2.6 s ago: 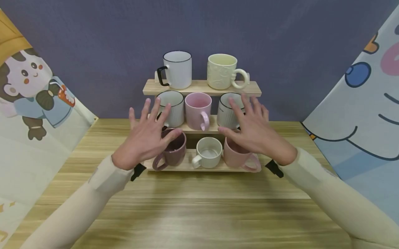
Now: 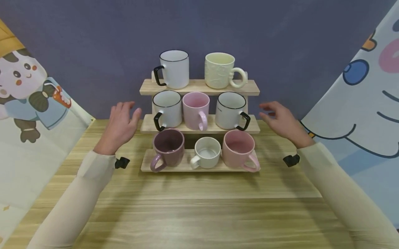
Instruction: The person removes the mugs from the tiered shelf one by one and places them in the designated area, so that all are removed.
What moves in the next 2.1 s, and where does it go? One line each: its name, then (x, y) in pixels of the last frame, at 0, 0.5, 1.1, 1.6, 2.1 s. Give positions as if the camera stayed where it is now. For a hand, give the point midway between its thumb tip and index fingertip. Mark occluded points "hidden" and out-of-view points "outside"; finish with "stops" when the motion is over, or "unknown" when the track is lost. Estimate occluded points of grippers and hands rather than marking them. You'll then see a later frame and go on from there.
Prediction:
left hand: (137, 105) (139, 95) (150, 65) (164, 56) (173, 54)
right hand: (262, 109) (255, 120) stops

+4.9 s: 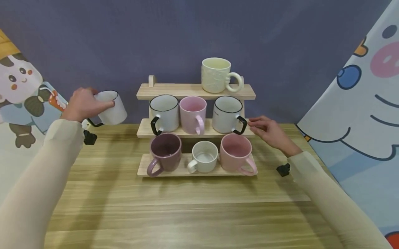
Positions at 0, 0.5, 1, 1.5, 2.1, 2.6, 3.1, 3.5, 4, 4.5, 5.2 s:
white mug with black rim and handle: (110, 108) (115, 119) (127, 125) stops
left hand: (104, 99) (114, 112) (125, 119) (128, 119) (127, 117) (127, 104) (135, 112) (140, 125) (140, 129) stops
right hand: (252, 126) (252, 126) (252, 126) (252, 126) (252, 126) (252, 126) (252, 126) (252, 126) (253, 126) (253, 122) (249, 82)

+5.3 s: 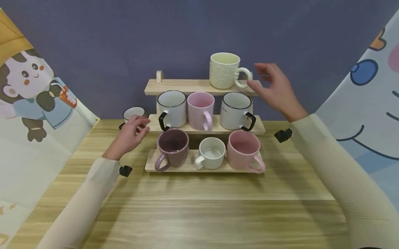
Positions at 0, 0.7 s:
right hand: (254, 72) (232, 51)

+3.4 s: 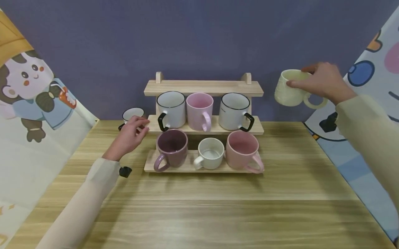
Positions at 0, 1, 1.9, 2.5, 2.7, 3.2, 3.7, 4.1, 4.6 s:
pale yellow embossed mug: (292, 88) (278, 122) (267, 118) stops
right hand: (301, 75) (276, 115) (268, 115) (275, 100) (273, 94) (244, 100) (233, 101) (233, 102) (240, 99)

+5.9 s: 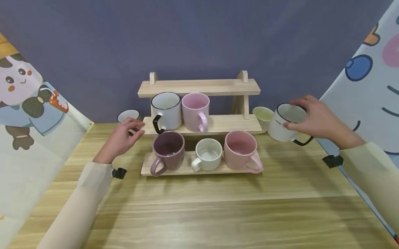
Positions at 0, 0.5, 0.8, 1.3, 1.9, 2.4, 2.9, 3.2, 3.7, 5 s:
white black-rimmed mug with lettering: (286, 122) (277, 134) (272, 137) (270, 136) (269, 135) (266, 139) stops
right hand: (290, 114) (279, 128) (274, 131) (272, 132) (271, 132) (273, 129) (270, 119) (265, 118) (255, 115) (236, 112)

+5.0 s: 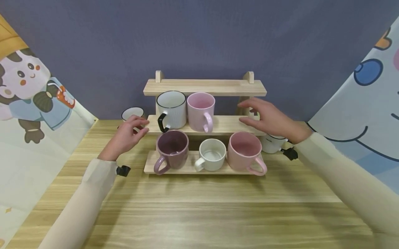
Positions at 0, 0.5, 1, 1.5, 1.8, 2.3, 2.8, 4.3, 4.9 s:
light pink mug: (201, 111) (201, 111) (200, 111) (200, 111) (202, 111) (219, 102) (238, 101) (293, 138) (284, 154)
right hand: (241, 113) (213, 105) (202, 101) (199, 101) (200, 100) (219, 89) (241, 89) (296, 132) (286, 150)

